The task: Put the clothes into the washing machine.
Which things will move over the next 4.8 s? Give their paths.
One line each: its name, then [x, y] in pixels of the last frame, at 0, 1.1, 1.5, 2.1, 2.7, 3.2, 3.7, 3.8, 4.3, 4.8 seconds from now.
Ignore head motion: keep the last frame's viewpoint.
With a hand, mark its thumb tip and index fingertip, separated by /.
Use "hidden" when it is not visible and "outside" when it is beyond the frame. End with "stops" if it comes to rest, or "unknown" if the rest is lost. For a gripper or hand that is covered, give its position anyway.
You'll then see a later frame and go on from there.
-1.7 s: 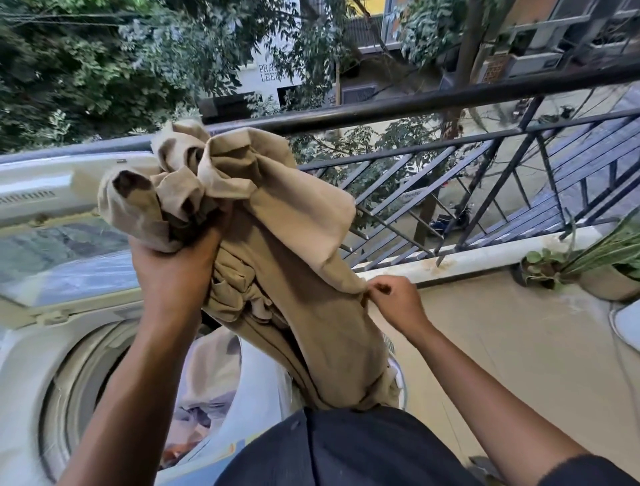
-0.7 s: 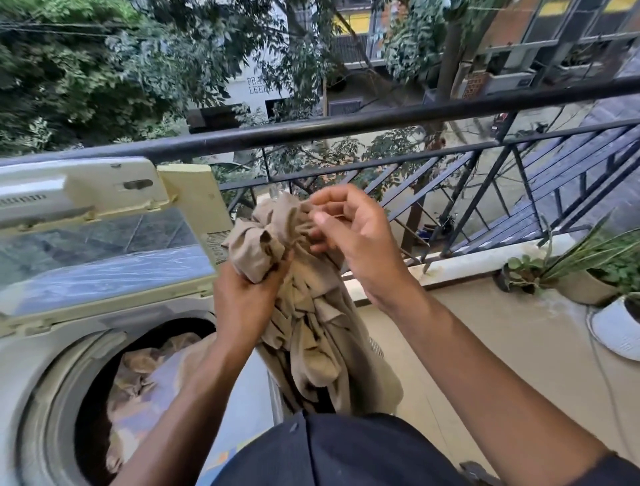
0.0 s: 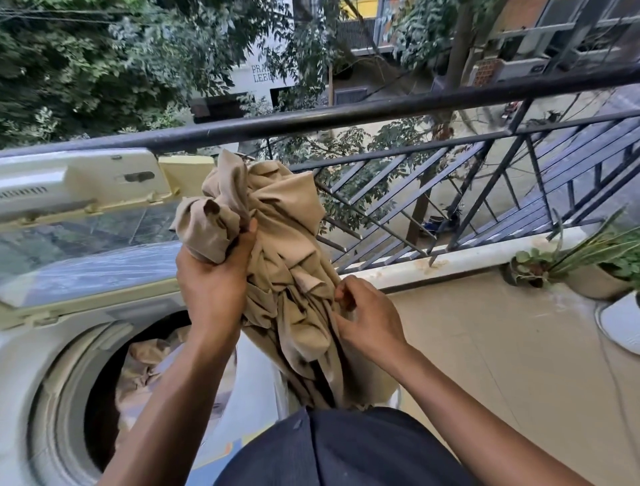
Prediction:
large beige cloth: [285, 276] [308, 297] [292, 293] [272, 280] [300, 280] [299, 288] [278, 252] [278, 258] [310, 274] [321, 292]
left hand: [252, 219]/[236, 213] [298, 264]/[281, 232] [256, 249]/[240, 228] [235, 230]/[214, 205] [270, 230]/[255, 218] [292, 248]/[278, 223] [240, 199]/[218, 178] [242, 206]/[227, 189] [266, 221]/[236, 220] [282, 251]/[281, 235]
right hand: [327, 312]/[341, 299] [302, 215]/[276, 227] [319, 232]/[301, 224] [373, 311]/[372, 315] [372, 194]/[343, 185] [328, 242]/[302, 222] [363, 327]/[358, 325] [372, 311]/[363, 315] [426, 175]/[399, 173] [328, 217]/[307, 210]

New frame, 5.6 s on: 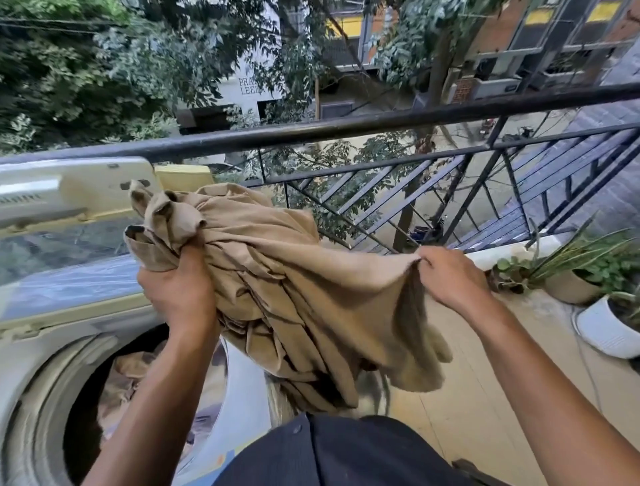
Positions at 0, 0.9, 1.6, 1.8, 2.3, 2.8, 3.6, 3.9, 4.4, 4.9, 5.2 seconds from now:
large beige cloth: [290, 291] [311, 300] [309, 303] [294, 293] [292, 295] [292, 297] [293, 294] [288, 296] [300, 306] [299, 306] [304, 283]
left hand: [192, 228]/[179, 235] [257, 234]/[247, 232] [275, 255]/[259, 233] [252, 236]/[232, 227] [255, 234]/[235, 226] [259, 234]/[234, 226] [237, 238]/[215, 238] [236, 244]/[218, 237] [237, 251]/[224, 246] [239, 253]/[222, 244] [238, 232]/[216, 235]
right hand: [428, 259]/[425, 268] [352, 197]/[374, 227] [331, 259]/[345, 265] [358, 320]/[363, 307] [354, 302]/[364, 301] [350, 301]/[356, 313] [392, 330]/[397, 325] [367, 288]/[365, 291] [401, 278]/[408, 289] [388, 262]/[398, 280] [360, 196]/[357, 201]

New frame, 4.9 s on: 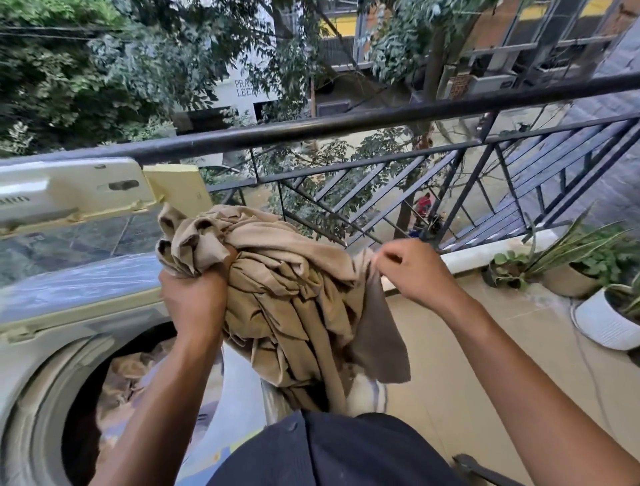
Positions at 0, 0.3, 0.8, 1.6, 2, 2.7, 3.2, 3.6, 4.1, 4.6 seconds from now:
large beige cloth: [290, 301] [292, 277] [304, 285] [268, 249] [279, 260] [286, 262] [258, 226] [285, 255] [291, 264] [278, 247]
left hand: [229, 249]/[212, 241] [226, 228]/[205, 232] [296, 255]/[274, 239] [226, 221]/[205, 205] [233, 221]/[213, 211] [273, 234]/[236, 213] [242, 198]/[187, 177] [264, 234]/[226, 221] [305, 244]/[273, 221] [253, 231]/[223, 217]
right hand: [378, 256]/[388, 273] [345, 189]/[340, 193] [288, 190]/[274, 205] [342, 292]/[341, 283] [358, 213]/[342, 200] [319, 216]/[298, 213] [338, 327]/[340, 315] [374, 228]/[353, 236] [323, 247]/[301, 249] [342, 332]/[347, 285]

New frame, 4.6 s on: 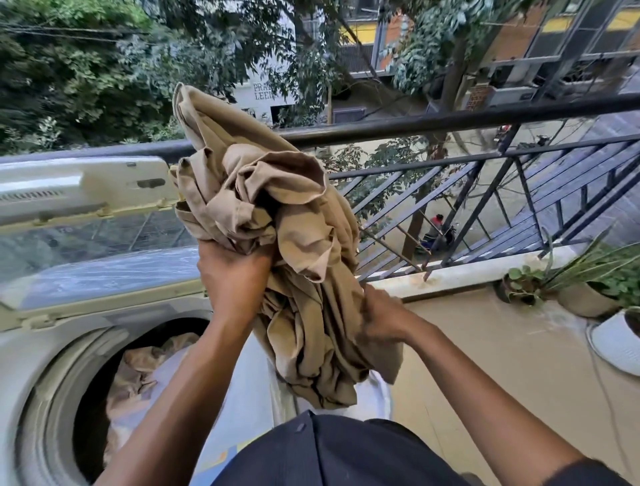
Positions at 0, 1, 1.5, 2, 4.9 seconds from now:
large beige cloth: [295, 251] [317, 292] [303, 264] [287, 237] [164, 387]
left hand: [273, 234]/[245, 219] [319, 290]/[310, 261] [291, 245]/[263, 224] [261, 217]/[241, 204] [36, 467]/[36, 442]
right hand: [354, 340]/[360, 293] [317, 256]/[296, 222] [364, 254]/[349, 227] [351, 339]/[383, 308] [188, 394]/[166, 373]

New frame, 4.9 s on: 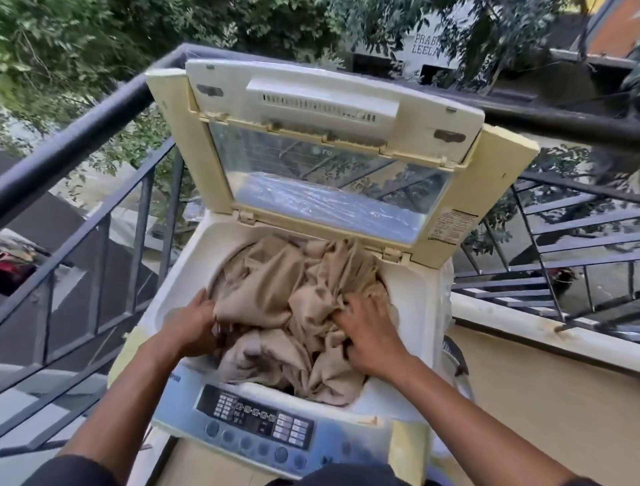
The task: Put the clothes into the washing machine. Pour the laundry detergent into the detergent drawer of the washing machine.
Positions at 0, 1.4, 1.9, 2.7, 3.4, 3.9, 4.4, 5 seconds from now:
large beige cloth: [298, 313] [300, 322] [300, 321] [308, 322] [288, 338] stops
left hand: [223, 336]/[220, 313] [278, 325]/[278, 279] [290, 334]/[283, 323] [305, 341]/[311, 336] [298, 252]/[307, 257] [299, 238]/[311, 250] [294, 255]/[301, 273] [292, 287]/[302, 297]
right hand: [348, 344]/[331, 313] [338, 339]/[342, 336] [335, 347]/[336, 324] [322, 342]/[318, 341] [329, 257]/[326, 260] [331, 243]/[325, 251] [326, 266]/[321, 270] [335, 289]/[331, 296]

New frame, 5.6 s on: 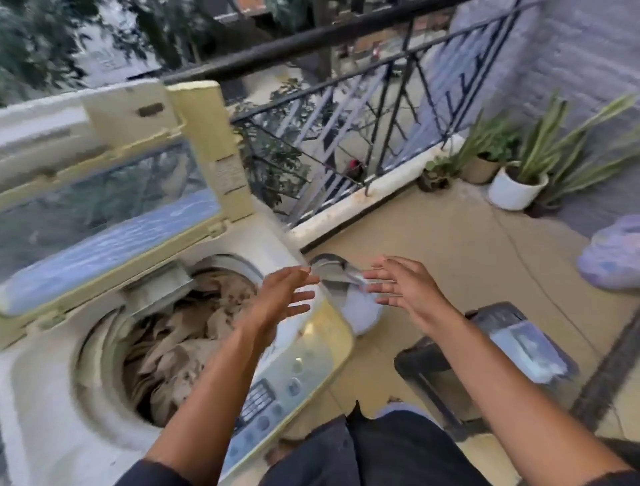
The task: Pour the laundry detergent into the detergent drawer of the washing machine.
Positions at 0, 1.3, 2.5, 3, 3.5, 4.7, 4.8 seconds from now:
translucent plastic detergent tub: [528, 352] [546, 342] [216, 239] [36, 324] [44, 348] [16, 384] [13, 383]
small green scoop: hidden [522, 344] [198, 272] [60, 344] [92, 364] [92, 372] [80, 372]
left hand: [310, 269]/[317, 270] [527, 330]/[507, 324] [152, 242]/[173, 247] [2, 327]/[36, 332] [10, 358]/[31, 347] [14, 370]/[22, 353] [13, 367]/[21, 351]
right hand: [385, 261]/[374, 267] [538, 369]/[533, 377] [261, 253]/[285, 273] [142, 317]/[155, 324] [121, 328]/[149, 324] [74, 343]/[88, 338] [70, 344]/[85, 338]

